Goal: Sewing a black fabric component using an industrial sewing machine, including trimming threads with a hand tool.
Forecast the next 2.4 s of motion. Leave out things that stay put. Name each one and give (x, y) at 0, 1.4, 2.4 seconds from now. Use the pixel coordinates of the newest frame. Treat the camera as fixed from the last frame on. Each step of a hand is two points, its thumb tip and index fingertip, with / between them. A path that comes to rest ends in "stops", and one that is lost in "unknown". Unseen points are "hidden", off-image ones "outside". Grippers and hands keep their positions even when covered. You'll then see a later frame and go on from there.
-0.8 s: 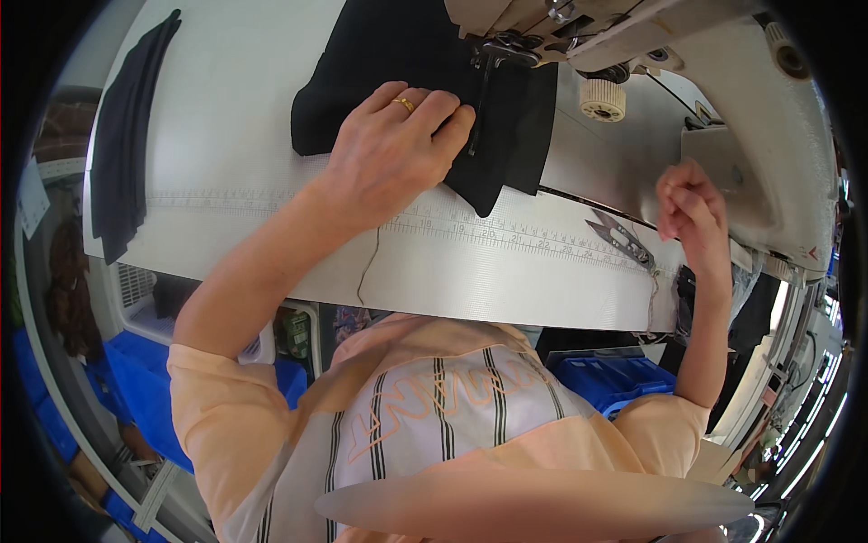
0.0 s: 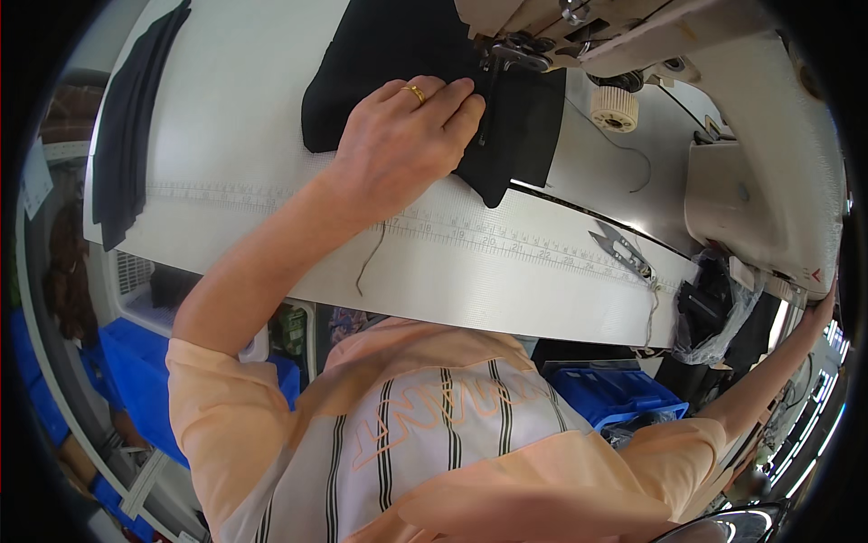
black fabric piece with zipper: (437, 84) (436, 90) (426, 114)
left hand: (440, 122)/(475, 100) (447, 123)/(465, 96) (420, 128)/(456, 99)

